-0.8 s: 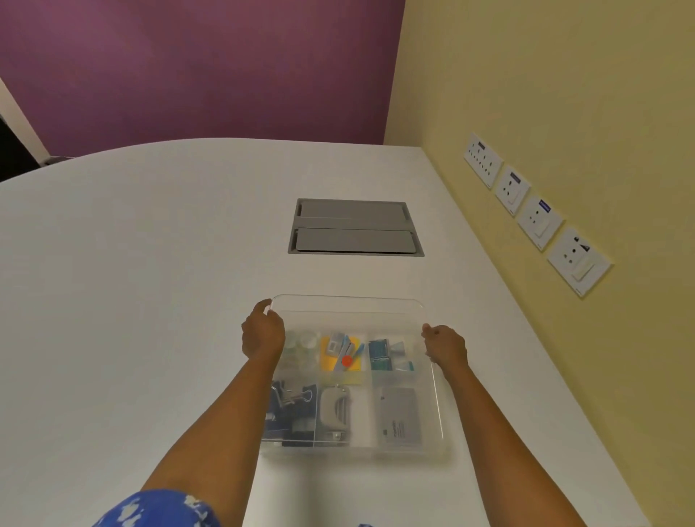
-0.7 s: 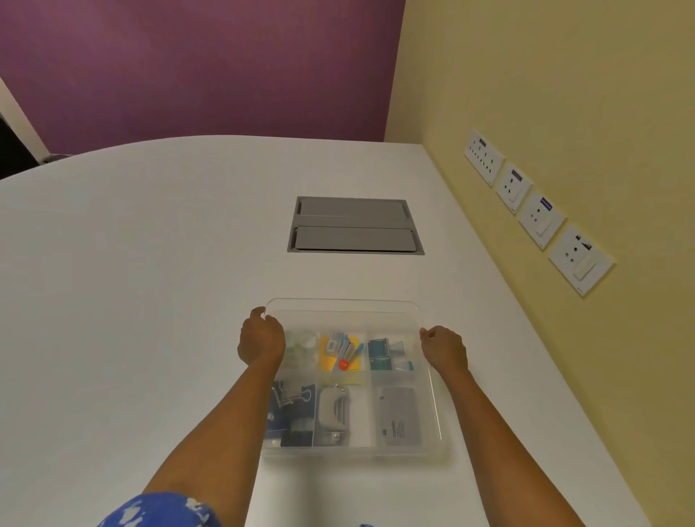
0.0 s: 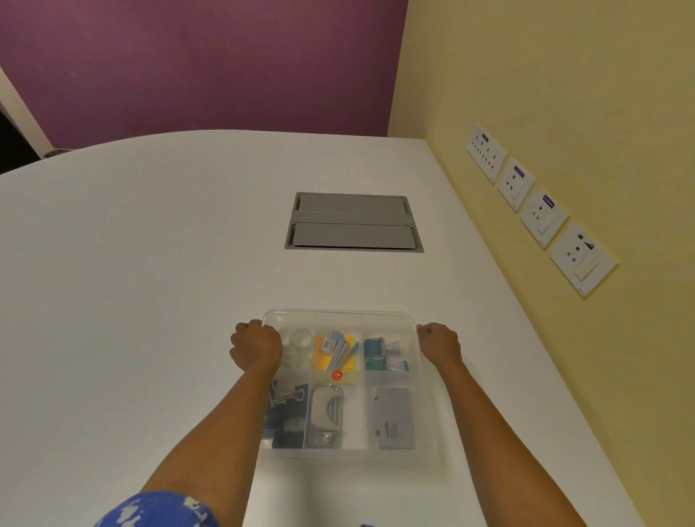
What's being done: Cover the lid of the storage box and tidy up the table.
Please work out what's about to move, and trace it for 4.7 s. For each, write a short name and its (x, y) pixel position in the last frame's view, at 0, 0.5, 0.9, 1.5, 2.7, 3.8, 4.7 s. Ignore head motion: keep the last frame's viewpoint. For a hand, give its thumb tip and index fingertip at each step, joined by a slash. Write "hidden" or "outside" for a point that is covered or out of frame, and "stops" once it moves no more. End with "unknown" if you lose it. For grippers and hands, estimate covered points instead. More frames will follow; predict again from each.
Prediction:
left hand: (262, 326)/(255, 324) (264, 316)/(261, 310) (260, 310)/(261, 319) (264, 307)/(266, 327) (248, 380)/(252, 390) (286, 384)/(277, 356) (316, 341)/(302, 313)
right hand: (424, 325)/(421, 343) (412, 317)/(411, 324) (410, 311)/(403, 326) (413, 308)/(407, 319) (421, 382)/(419, 394) (393, 385)/(403, 359) (362, 340)/(380, 314)

